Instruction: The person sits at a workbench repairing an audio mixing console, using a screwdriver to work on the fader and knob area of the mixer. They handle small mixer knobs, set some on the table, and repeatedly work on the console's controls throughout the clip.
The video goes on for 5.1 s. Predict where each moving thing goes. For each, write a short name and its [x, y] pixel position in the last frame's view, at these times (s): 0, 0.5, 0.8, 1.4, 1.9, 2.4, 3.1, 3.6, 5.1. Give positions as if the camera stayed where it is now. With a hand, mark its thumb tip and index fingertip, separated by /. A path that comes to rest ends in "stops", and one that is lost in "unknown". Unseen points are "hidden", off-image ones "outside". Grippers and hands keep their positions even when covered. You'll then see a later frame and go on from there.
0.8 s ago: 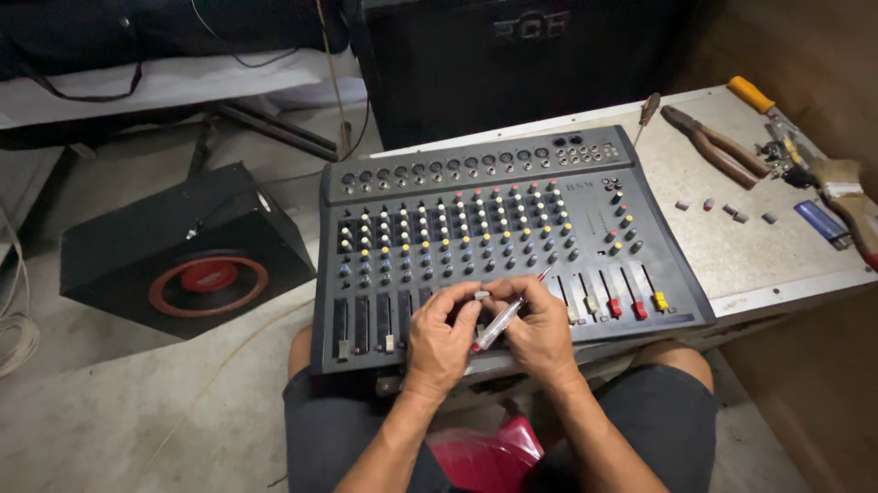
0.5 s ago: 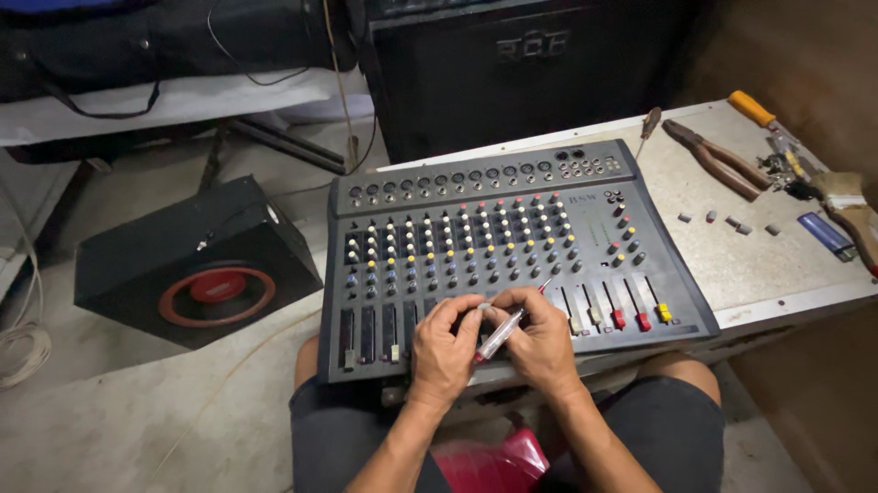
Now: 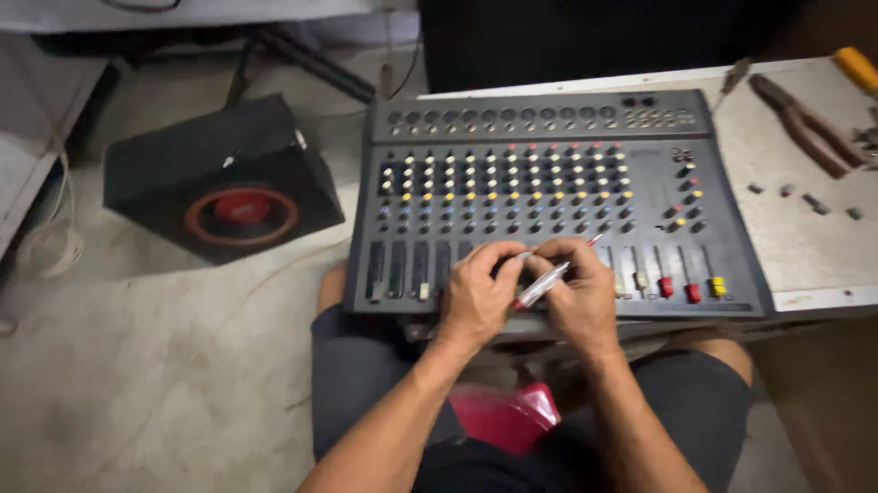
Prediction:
clear tester screwdriver with red cap: [549, 279] [558, 276] [558, 276] [555, 277] [549, 279] [548, 278] [548, 274] [548, 281] [646, 310]
left hand: [515, 258]/[517, 248] [519, 256]/[520, 244] [518, 256]/[519, 246] [518, 257]/[520, 246] [517, 258]/[516, 245] [519, 259]/[516, 245] [524, 268]/[527, 249] [522, 274]/[523, 250] [487, 249]/[493, 237]
right hand: [532, 261]/[538, 256] [536, 257]/[545, 251] [536, 258]/[544, 251] [535, 260]/[543, 253] [537, 263]/[542, 256] [534, 260]/[537, 253] [533, 257]/[535, 252] [532, 261]/[535, 255] [584, 276]/[573, 263]

